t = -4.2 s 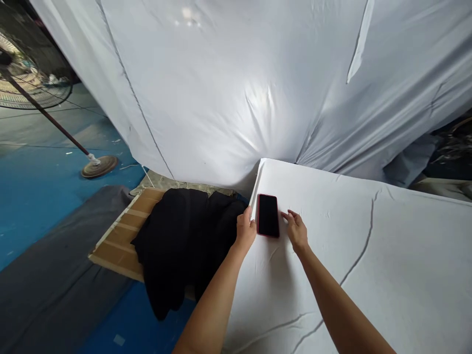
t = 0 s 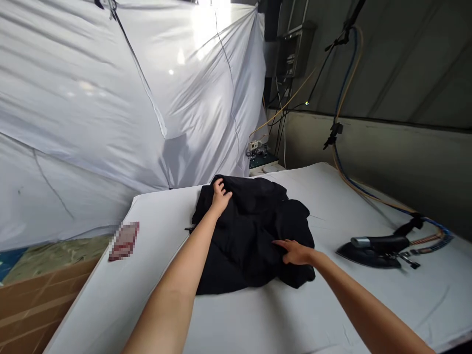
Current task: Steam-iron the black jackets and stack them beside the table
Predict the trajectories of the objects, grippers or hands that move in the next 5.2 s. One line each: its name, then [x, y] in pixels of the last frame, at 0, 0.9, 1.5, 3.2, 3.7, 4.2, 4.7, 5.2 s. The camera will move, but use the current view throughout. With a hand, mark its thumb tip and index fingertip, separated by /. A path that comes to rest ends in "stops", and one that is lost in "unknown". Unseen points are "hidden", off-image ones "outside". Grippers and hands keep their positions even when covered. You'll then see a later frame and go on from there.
black fleece-lined jacket: [249, 234] [257, 232] [252, 236] [243, 210] [247, 200] [251, 237] [241, 206] [243, 211]
left hand: [229, 196]/[228, 185] [242, 211]/[245, 201] [206, 280]/[204, 256] [213, 242]/[215, 225] [199, 188]/[204, 183] [224, 298]/[238, 271] [210, 232]/[218, 218] [212, 253]/[219, 256]
right hand: [285, 252]/[275, 242] [299, 221]/[291, 225] [296, 241]/[279, 233] [283, 221]/[273, 215] [292, 170]/[286, 171] [319, 241]/[304, 240] [286, 219]/[276, 217] [304, 229]/[296, 233]

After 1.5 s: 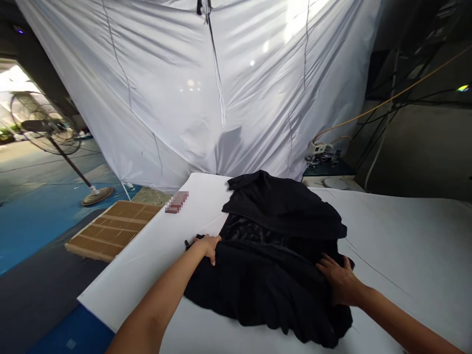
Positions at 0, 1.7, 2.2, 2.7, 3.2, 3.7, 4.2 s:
black fleece-lined jacket: [273, 254] [274, 222] [278, 213] [272, 254] [274, 216] [272, 223] [266, 234]
left hand: [214, 266]/[221, 245] [233, 238]/[240, 224] [232, 184]/[239, 180] [222, 293]/[244, 279] [234, 228]/[246, 218] [227, 248]/[233, 253] [272, 280]/[282, 274]
right hand: [332, 295]/[311, 271] [324, 259]/[313, 245] [362, 199]/[353, 197] [379, 322]/[350, 303] [332, 259]/[318, 249] [355, 289]/[339, 286] [380, 302]/[369, 291]

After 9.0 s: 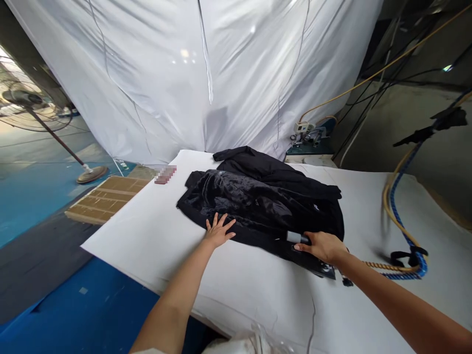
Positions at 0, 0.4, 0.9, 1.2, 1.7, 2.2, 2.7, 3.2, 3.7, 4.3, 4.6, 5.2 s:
black fleece-lined jacket: [262, 204] [260, 201] [262, 202] [261, 199] [246, 194] [244, 195] [244, 194] [239, 195] [238, 193] [238, 193] [230, 190] [213, 187]
steam iron with hose: [310, 254] [301, 249] [274, 242] [259, 236] [233, 228] [214, 225] [203, 220] [193, 214] [187, 208] [198, 212] [202, 227] [192, 215]
left hand: [233, 233]/[235, 220] [225, 230]/[230, 221] [223, 226]/[227, 215] [211, 223]/[213, 210] [183, 204]/[184, 196] [188, 205]/[194, 198] [184, 208]/[192, 194] [180, 207]/[185, 197] [150, 204]/[153, 196] [152, 207]/[157, 201] [176, 205]/[178, 202] [172, 199]/[176, 196]
right hand: [294, 242]/[304, 241] [285, 237]/[295, 237] [258, 231]/[269, 231] [244, 224]/[255, 226] [219, 220]/[233, 220] [200, 216]/[214, 216] [190, 212]/[203, 209] [180, 206]/[192, 204] [172, 198]/[185, 198] [185, 202]/[197, 202] [189, 216]/[201, 214] [178, 206]/[191, 206]

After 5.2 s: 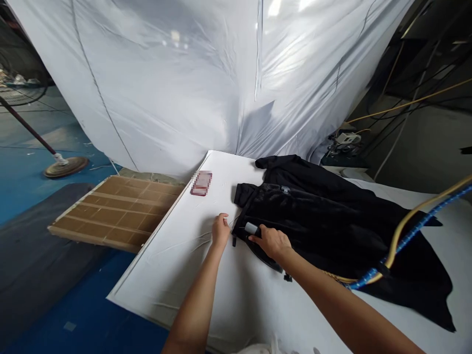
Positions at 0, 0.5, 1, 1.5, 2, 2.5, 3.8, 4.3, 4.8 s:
black fleece-lined jacket: [336, 224] [336, 224] [336, 224] [336, 224] [338, 229] [331, 230] [337, 233] [344, 235] [350, 239]
steam iron with hose: [264, 247] [268, 250] [262, 247] [295, 259] [265, 256] [266, 254] [369, 303] outside outside
left hand: [225, 221]/[229, 217] [216, 224]/[220, 218] [221, 222]/[225, 217] [225, 227]/[228, 223] [232, 235]/[228, 230] [231, 235]/[224, 233] [232, 229]/[235, 227] [290, 249]/[298, 251] [359, 299]/[367, 298]
right hand: [250, 237]/[261, 234] [253, 241]/[262, 238] [246, 235]/[257, 233] [278, 241]/[288, 242] [251, 245]/[261, 241] [251, 242]/[261, 240] [346, 272]/[356, 277] [435, 312]/[449, 322] [456, 309]/[446, 295]

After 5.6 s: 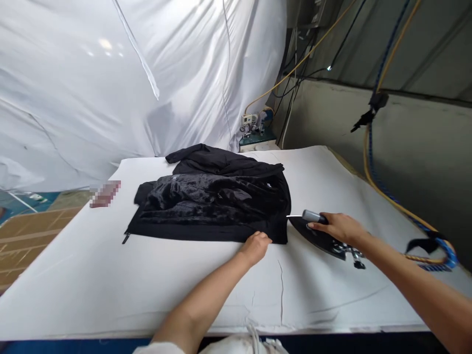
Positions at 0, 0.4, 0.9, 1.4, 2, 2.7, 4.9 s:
black fleece-lined jacket: [214, 197] [216, 197] [213, 196] [212, 196] [206, 198] [204, 203] [219, 195]
steam iron with hose: [324, 236] [274, 235] [272, 230] [257, 230] [292, 242] [300, 243] [318, 222]
left hand: [264, 241]/[270, 245] [223, 233]/[224, 226] [188, 227]/[196, 223] [191, 226]/[195, 220] [235, 215]/[237, 206] [240, 218]/[240, 206] [151, 221]/[152, 214]
right hand: [308, 223]/[318, 224] [260, 233]/[268, 227] [259, 226]/[264, 217] [242, 225]/[252, 219] [277, 225]/[288, 226] [286, 229]/[294, 228] [273, 198]/[277, 204]

